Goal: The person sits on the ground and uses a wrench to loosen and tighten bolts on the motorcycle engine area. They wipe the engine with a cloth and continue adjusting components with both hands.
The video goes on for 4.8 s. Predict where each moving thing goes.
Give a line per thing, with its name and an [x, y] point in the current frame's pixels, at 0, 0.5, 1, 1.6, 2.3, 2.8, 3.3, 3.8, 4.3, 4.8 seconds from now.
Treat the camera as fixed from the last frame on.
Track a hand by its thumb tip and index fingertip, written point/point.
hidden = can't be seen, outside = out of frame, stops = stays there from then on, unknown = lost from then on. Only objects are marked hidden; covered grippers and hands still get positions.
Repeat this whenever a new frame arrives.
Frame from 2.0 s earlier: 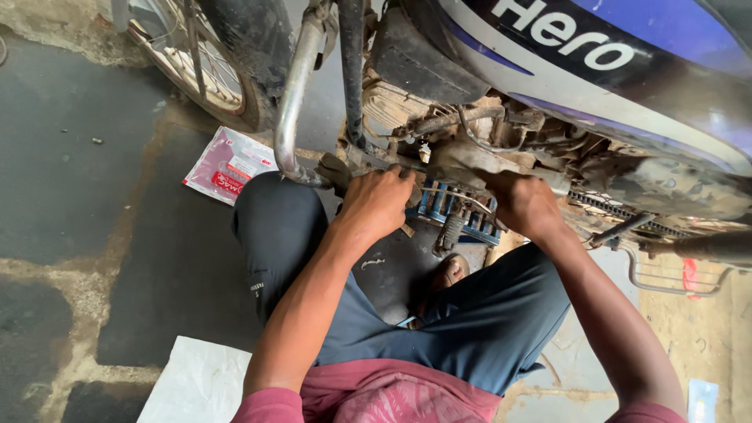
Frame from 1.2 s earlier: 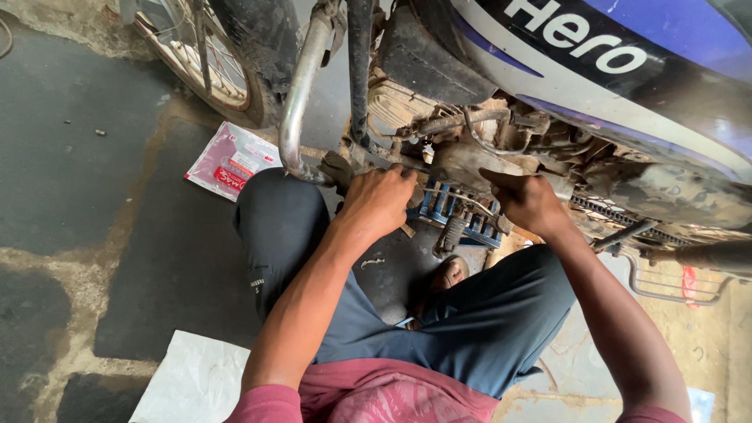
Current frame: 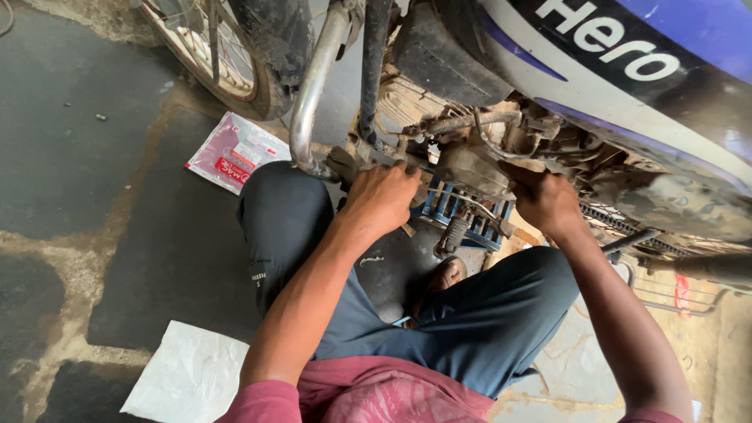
thin metal hand tool: [496, 162] [494, 173] [508, 167] [491, 171] [502, 168] [499, 151] [506, 152] [506, 148] [505, 145] [515, 140]
dirty brown cloth rag: [343, 165] [359, 168] [365, 170] [371, 170] [385, 171] [415, 174] stops
left hand: [397, 198]/[413, 174] [412, 199]/[426, 178] [418, 203]/[431, 182] [422, 203]/[438, 181] [437, 208]/[449, 187] [461, 210]/[470, 190] stops
right hand: [514, 189]/[503, 170] [520, 202]/[512, 177] [516, 193]/[511, 162] [511, 196]/[504, 167] [486, 193]/[501, 167] [486, 171]/[506, 148] [488, 175]/[505, 150] [495, 168]/[503, 152] [497, 166]/[509, 143] [509, 159]/[511, 145]

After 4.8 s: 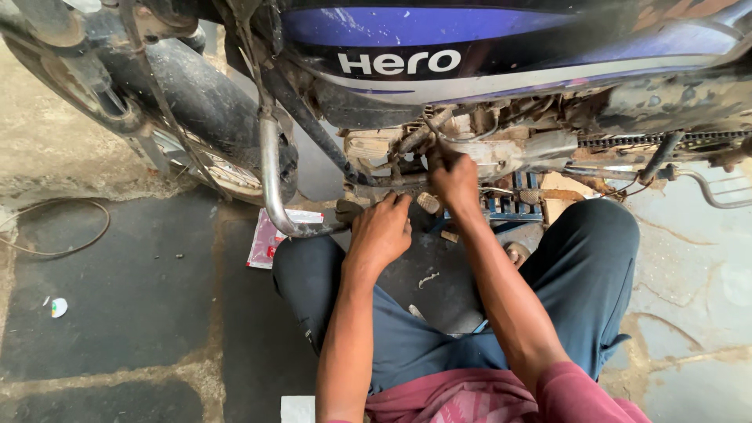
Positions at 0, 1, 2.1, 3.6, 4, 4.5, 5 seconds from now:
thin metal hand tool: [437, 139] [486, 141] [487, 141] [478, 149] [470, 147] [477, 151] [483, 148]
dirty brown cloth rag: [349, 210] [366, 207] [360, 205] stops
left hand: [406, 223]/[405, 202] [421, 219]/[421, 197] [414, 218]/[414, 203] stops
right hand: [439, 157]/[437, 143] [477, 156]/[479, 144] [482, 150]/[485, 136] [473, 161]/[486, 146] [465, 160]/[478, 146] [468, 155]/[480, 145] [471, 156]/[483, 145]

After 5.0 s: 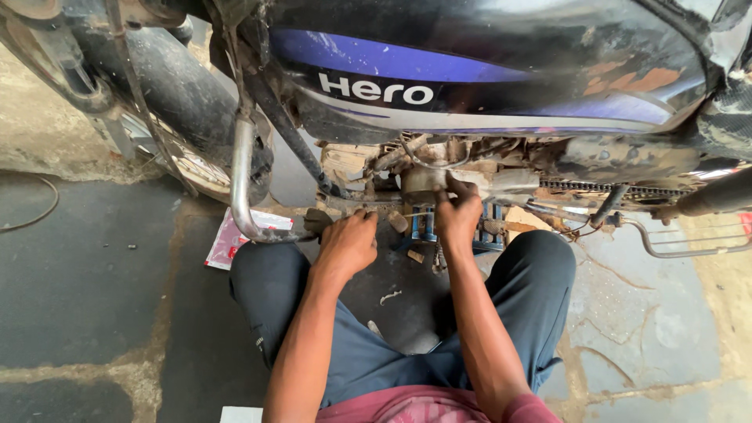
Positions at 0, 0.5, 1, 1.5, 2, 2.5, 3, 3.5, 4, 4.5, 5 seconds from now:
thin metal hand tool: [447, 180] [436, 176] [438, 175] [439, 176] [435, 174] [434, 175] [430, 171] [433, 172] [446, 166] [450, 169] [434, 173]
right hand: [434, 185]/[446, 177] [435, 183]/[440, 168] [437, 173]/[444, 165] [438, 175]/[443, 166] [433, 176]/[439, 165] [431, 180]/[438, 169] [436, 185]/[439, 172] [435, 181]/[437, 168] [446, 173]/[445, 164] [442, 178]/[443, 170] [432, 181]/[433, 169]

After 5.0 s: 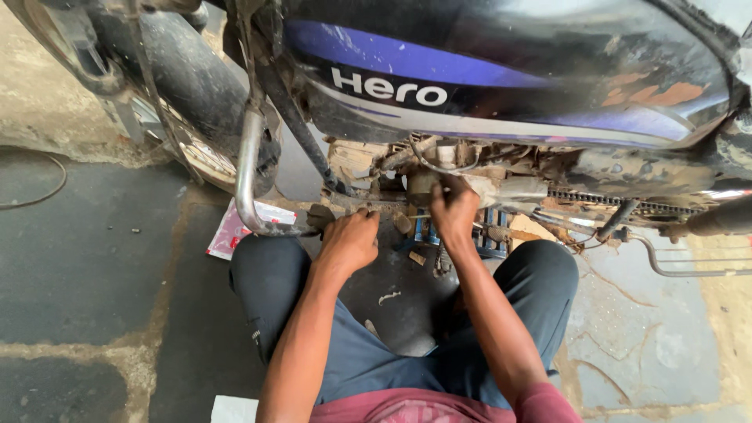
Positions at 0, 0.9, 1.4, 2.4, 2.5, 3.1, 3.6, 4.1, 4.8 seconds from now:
dirty brown cloth rag: [320, 217] [322, 215] [321, 214] [325, 215] [325, 215] [316, 217] [306, 221] [306, 224] [354, 226]
left hand: [369, 239]/[372, 222] [371, 235]/[373, 220] [371, 236]/[374, 217] [372, 237]/[375, 220] [373, 236]/[377, 215] [367, 235]/[371, 217] [356, 235]/[364, 220] [357, 237]/[366, 223] [444, 228]/[429, 205]

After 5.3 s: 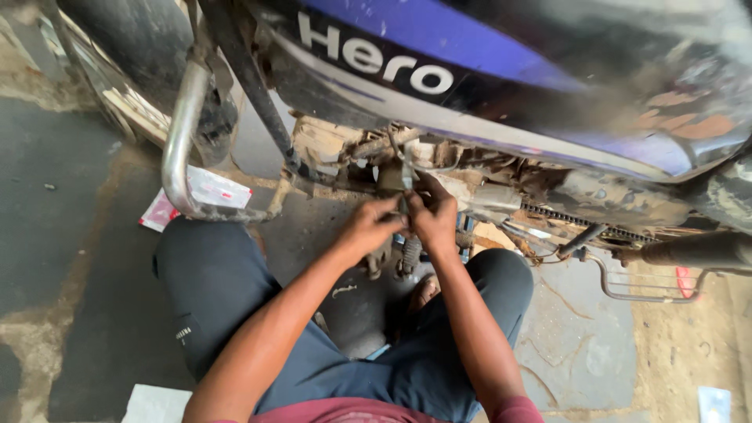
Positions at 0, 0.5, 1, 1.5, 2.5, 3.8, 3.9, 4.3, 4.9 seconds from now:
thin metal hand tool: [410, 182] [436, 181] [439, 182] [438, 177] [417, 179] [431, 180] [426, 180] [428, 179] [432, 181]
dirty brown cloth rag: [376, 256] [361, 254] [360, 251] stops
left hand: [405, 220]/[409, 196] [395, 213]/[396, 191] [387, 214]/[389, 199] [383, 210]/[386, 198] stops
right hand: [415, 196]/[416, 181] [432, 183]/[432, 170] [437, 187]/[436, 174] [434, 187]/[432, 174] [425, 194]/[424, 177] [433, 189]/[433, 173] [431, 189]/[429, 172] [435, 188]/[431, 171] [437, 188]/[435, 175]

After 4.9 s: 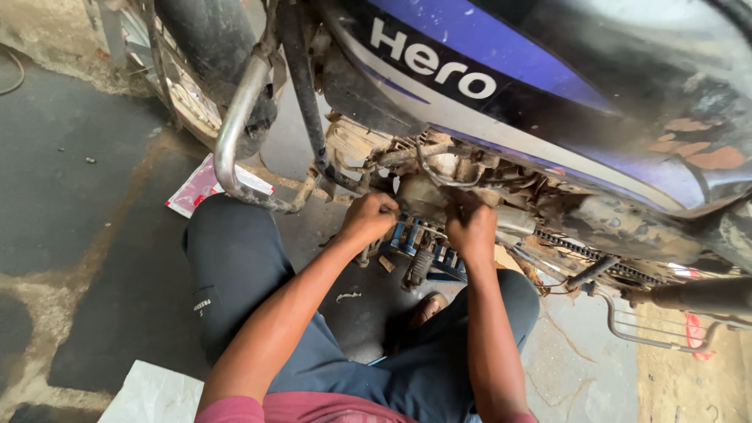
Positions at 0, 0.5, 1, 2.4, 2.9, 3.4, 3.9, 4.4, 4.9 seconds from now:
thin metal hand tool: [448, 193] [439, 187] [422, 182] [419, 191] [429, 194] [433, 191] [443, 200] [462, 206] [452, 210]
left hand: [393, 216]/[396, 205] [392, 214]/[397, 206] [390, 212]/[398, 201] [386, 208]/[387, 192] [388, 210]/[387, 196] stops
right hand: [451, 200]/[451, 188] [450, 200]/[449, 185] [432, 202]/[428, 187] [426, 209]/[429, 194] [428, 209]/[430, 192] [438, 213]/[442, 195] [442, 219]/[448, 197] [454, 220]/[463, 199] [445, 223]/[453, 209]

